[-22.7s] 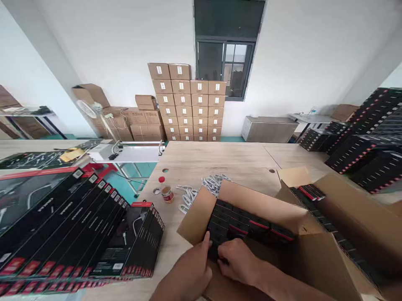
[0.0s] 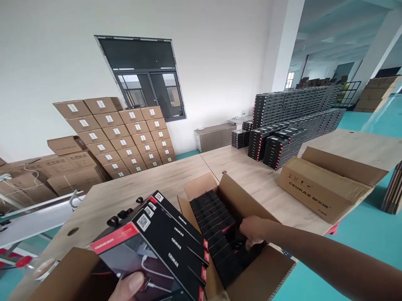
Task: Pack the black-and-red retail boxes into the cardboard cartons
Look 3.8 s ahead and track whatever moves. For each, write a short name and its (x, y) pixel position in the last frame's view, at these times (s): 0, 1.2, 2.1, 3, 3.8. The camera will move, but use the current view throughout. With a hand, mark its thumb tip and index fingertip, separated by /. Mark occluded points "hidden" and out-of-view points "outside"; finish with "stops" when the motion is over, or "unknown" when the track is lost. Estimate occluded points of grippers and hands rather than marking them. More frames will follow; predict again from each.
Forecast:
bunch of black-and-red retail boxes: (157, 249) (235, 221) (233, 244) hidden hidden
black-and-red retail box: hidden hidden (275, 208) (263, 240) (257, 246)
left hand: (140, 263)/(148, 236) (248, 230)/(219, 210) (238, 262)/(239, 234) (240, 258)/(234, 242) (244, 236)/(248, 240)
right hand: (249, 251)/(252, 240) (256, 244)/(239, 223) (279, 210)/(268, 203) (265, 253)/(259, 246) (267, 250)/(250, 232)

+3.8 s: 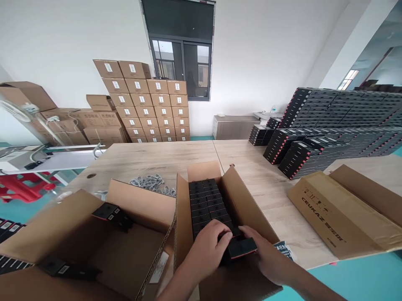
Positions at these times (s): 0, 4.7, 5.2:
open cardboard carton with rows of black boxes: (217, 227) (286, 250) (274, 230)
right hand: (250, 255)/(237, 231) (344, 267)/(367, 290) (323, 232)/(323, 245)

